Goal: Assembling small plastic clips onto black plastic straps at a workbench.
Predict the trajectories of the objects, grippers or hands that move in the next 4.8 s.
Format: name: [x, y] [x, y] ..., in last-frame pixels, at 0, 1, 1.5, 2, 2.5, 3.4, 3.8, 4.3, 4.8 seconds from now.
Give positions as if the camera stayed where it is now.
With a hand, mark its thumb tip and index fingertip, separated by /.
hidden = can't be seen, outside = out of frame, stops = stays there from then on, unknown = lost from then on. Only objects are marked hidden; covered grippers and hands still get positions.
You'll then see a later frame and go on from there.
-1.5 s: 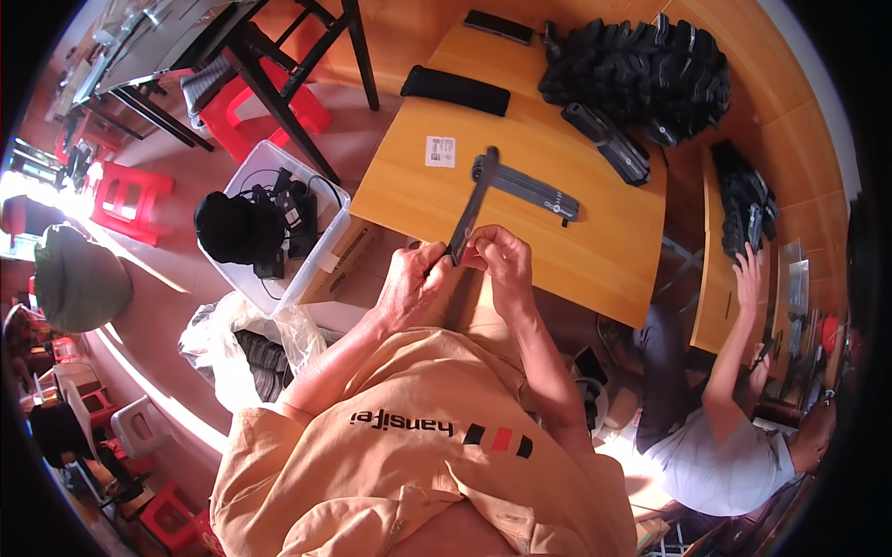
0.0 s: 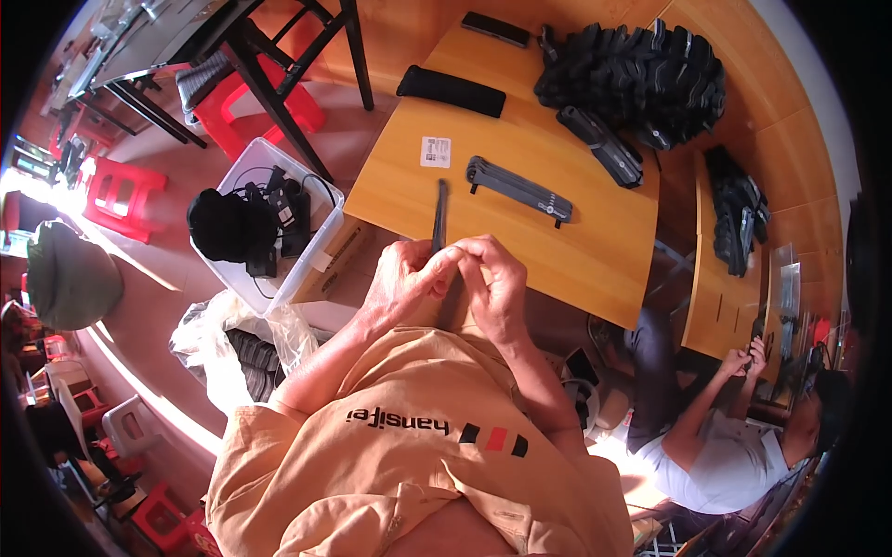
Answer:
dark gray strap with white logo: [440, 227] [379, 183] [401, 181] stops
dark gray strap with white logo: hidden [689, 213] [625, 256] [530, 274] [509, 228] [517, 197] stops
left hand: [449, 247]/[442, 275] [345, 228]/[353, 271] [387, 209]/[387, 251] [523, 295]/[520, 272] [463, 211]/[459, 213] [465, 177]/[461, 171] stops
right hand: [464, 250]/[460, 248] [724, 227]/[720, 221] [683, 251]/[678, 245] [585, 266]/[584, 258] [566, 247]/[568, 244] [567, 222]/[569, 218] stops

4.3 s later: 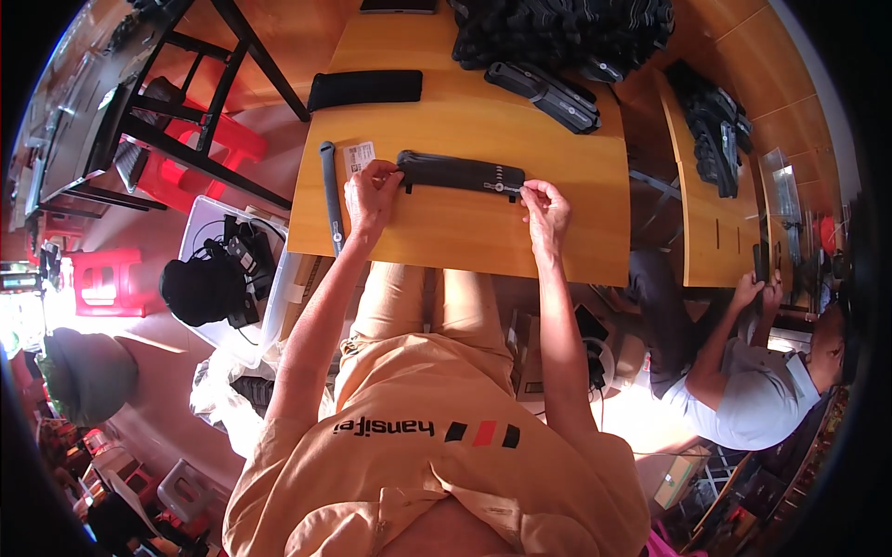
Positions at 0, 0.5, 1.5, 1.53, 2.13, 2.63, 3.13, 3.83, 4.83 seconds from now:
left hand: [398, 174]/[393, 168] [400, 174]/[393, 169] [400, 175]/[393, 171] [400, 175]/[393, 171] [399, 174]/[393, 170] [400, 173]/[393, 169] [399, 173]/[393, 170] [398, 174]/[393, 173] [448, 213]/[429, 154]
right hand: [523, 187]/[526, 183] [523, 187]/[525, 184] [524, 186]/[524, 184] [524, 186]/[524, 184] [523, 187]/[524, 185] [524, 187]/[524, 187] [524, 188]/[524, 188] [528, 190]/[526, 188] [489, 207]/[514, 170]

